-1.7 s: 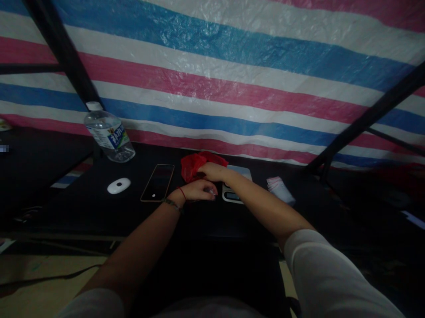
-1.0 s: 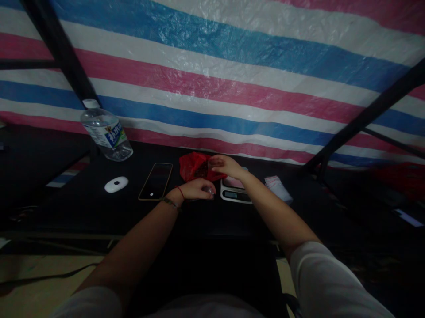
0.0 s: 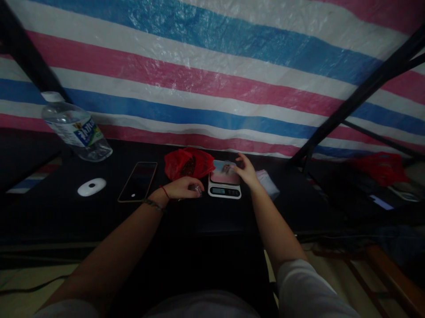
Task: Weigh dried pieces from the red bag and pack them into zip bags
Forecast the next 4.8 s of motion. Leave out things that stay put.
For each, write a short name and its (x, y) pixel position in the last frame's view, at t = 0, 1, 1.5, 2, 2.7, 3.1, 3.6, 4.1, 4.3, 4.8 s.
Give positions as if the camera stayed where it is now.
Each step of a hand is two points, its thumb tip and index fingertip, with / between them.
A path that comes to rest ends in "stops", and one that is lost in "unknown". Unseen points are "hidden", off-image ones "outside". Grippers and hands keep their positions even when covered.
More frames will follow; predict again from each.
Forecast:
small clear plastic cup: (226, 169) (226, 168) (227, 168) (226, 168) (227, 168) (227, 168) (230, 161) (210, 172) (214, 167) (236, 163)
small clear zip bag: (197, 189) (204, 195) (203, 195) (203, 194) (203, 194) (203, 194) (202, 181) (199, 177) (201, 175) (194, 178)
left hand: (200, 196)/(204, 192) (205, 210)/(211, 190) (206, 208)/(208, 194) (207, 206)/(209, 193) (206, 205)/(209, 195) (206, 206)/(209, 195) (208, 191)/(209, 177) (209, 185)/(208, 173) (208, 184)/(209, 172) (192, 165)/(205, 165)
right hand: (232, 167)/(237, 154) (245, 164)/(244, 162) (230, 164)/(231, 157) (227, 165)/(229, 157) (226, 166)/(229, 159) (226, 167)/(228, 160) (224, 168)/(229, 154) (209, 178)/(206, 165) (210, 173)/(208, 158) (234, 166)/(237, 158)

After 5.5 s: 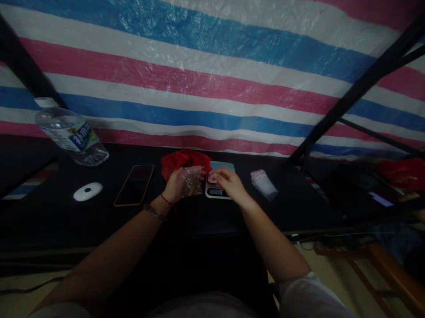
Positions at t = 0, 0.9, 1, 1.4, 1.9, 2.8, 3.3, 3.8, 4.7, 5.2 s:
small clear plastic cup: (213, 177) (223, 175) stops
small clear zip bag: (192, 181) (187, 209) (189, 210) (192, 209) (194, 205) (193, 211) (193, 213) (199, 208) (187, 192) (190, 200)
left hand: (186, 167)/(203, 170) (184, 199)/(182, 196) (186, 200)/(182, 200) (185, 202)/(183, 203) (184, 201)/(182, 204) (188, 205)/(188, 208) (191, 208)/(191, 210) (185, 202)/(186, 206) (193, 206)/(192, 201) (194, 204)/(194, 199)
right hand: (215, 174)/(213, 177) (187, 200)/(187, 202) (189, 202)/(191, 203) (195, 201)/(196, 201) (200, 197)/(202, 197) (195, 203)/(195, 205) (193, 206)/(193, 210) (204, 199)/(207, 202) (195, 200)/(193, 200) (191, 205)/(190, 199)

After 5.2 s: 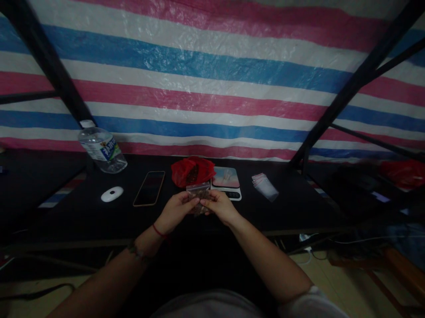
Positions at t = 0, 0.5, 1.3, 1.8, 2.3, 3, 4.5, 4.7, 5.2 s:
small clear zip bag: (198, 198) (243, 173) stops
small clear zip bag: hidden hidden (257, 178) (257, 183) (198, 185) (199, 207) (197, 213) (197, 213) (181, 192)
left hand: (202, 199)/(202, 197) (197, 197)/(196, 198) (199, 202)/(199, 203) (201, 203)/(200, 204) (195, 195)/(195, 198) (199, 205)/(198, 211) (205, 229)/(206, 198) (203, 226)/(205, 200) (189, 195)/(186, 186)
right hand: (199, 201)/(198, 198) (243, 172)/(244, 172) (252, 183)/(257, 181) (258, 181)/(255, 182) (195, 203)/(189, 192) (198, 211)/(193, 202) (199, 218)/(198, 211) (199, 218)/(197, 213) (227, 174)/(231, 168)

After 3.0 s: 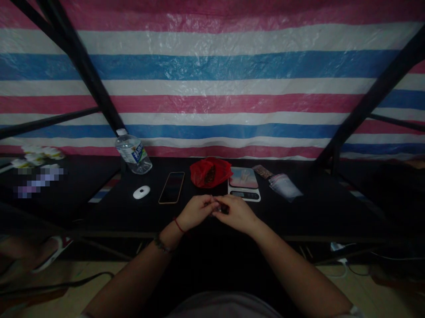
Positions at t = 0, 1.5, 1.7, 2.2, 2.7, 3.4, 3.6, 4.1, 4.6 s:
small clear plastic cup: (244, 178) (244, 178) (244, 178) (246, 176) (226, 168) (213, 171) (206, 172) hidden hidden
small clear zip bag: (218, 206) (217, 212) (216, 212) (200, 192) (202, 166) (184, 173) (184, 178) hidden hidden
left hand: (218, 204)/(217, 210) (225, 227)/(224, 198) (222, 225)/(223, 199) (208, 194)/(205, 185) (213, 168)/(211, 167) (194, 174)/(194, 169) (192, 182)/(191, 175) (199, 189)/(201, 181) (201, 189)/(203, 182)
right hand: (217, 210)/(212, 201) (219, 217)/(217, 210) (218, 217)/(216, 212) (245, 174)/(248, 168) (227, 166)/(227, 165) (210, 170)/(210, 167) (205, 174)/(206, 172) (204, 164)/(204, 166) (205, 177)/(200, 176)

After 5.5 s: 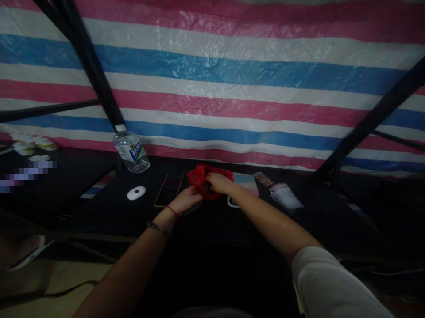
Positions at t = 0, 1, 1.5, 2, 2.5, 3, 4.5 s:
small clear zip bag: (193, 208) (192, 197) (194, 201) (201, 203) (202, 205) (196, 210) (197, 211)
left hand: (204, 198)/(206, 194) (198, 202)/(199, 190) (199, 207)/(199, 197) (206, 208)/(209, 197) (208, 206)/(210, 191) (203, 201)/(203, 190) (204, 200)/(204, 184)

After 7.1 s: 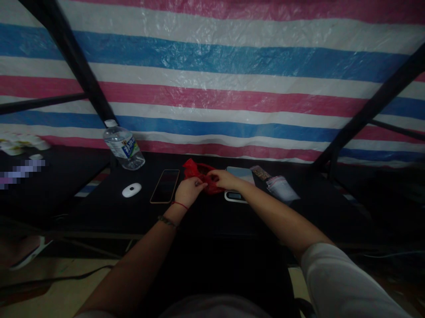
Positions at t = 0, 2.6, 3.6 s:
small clear plastic cup: (212, 179) (244, 183) (243, 175)
left hand: (206, 184)/(203, 187) (205, 211)/(208, 197) (210, 212)/(209, 203)
right hand: (213, 186)/(206, 179) (246, 192)/(242, 173) (230, 192)/(226, 192)

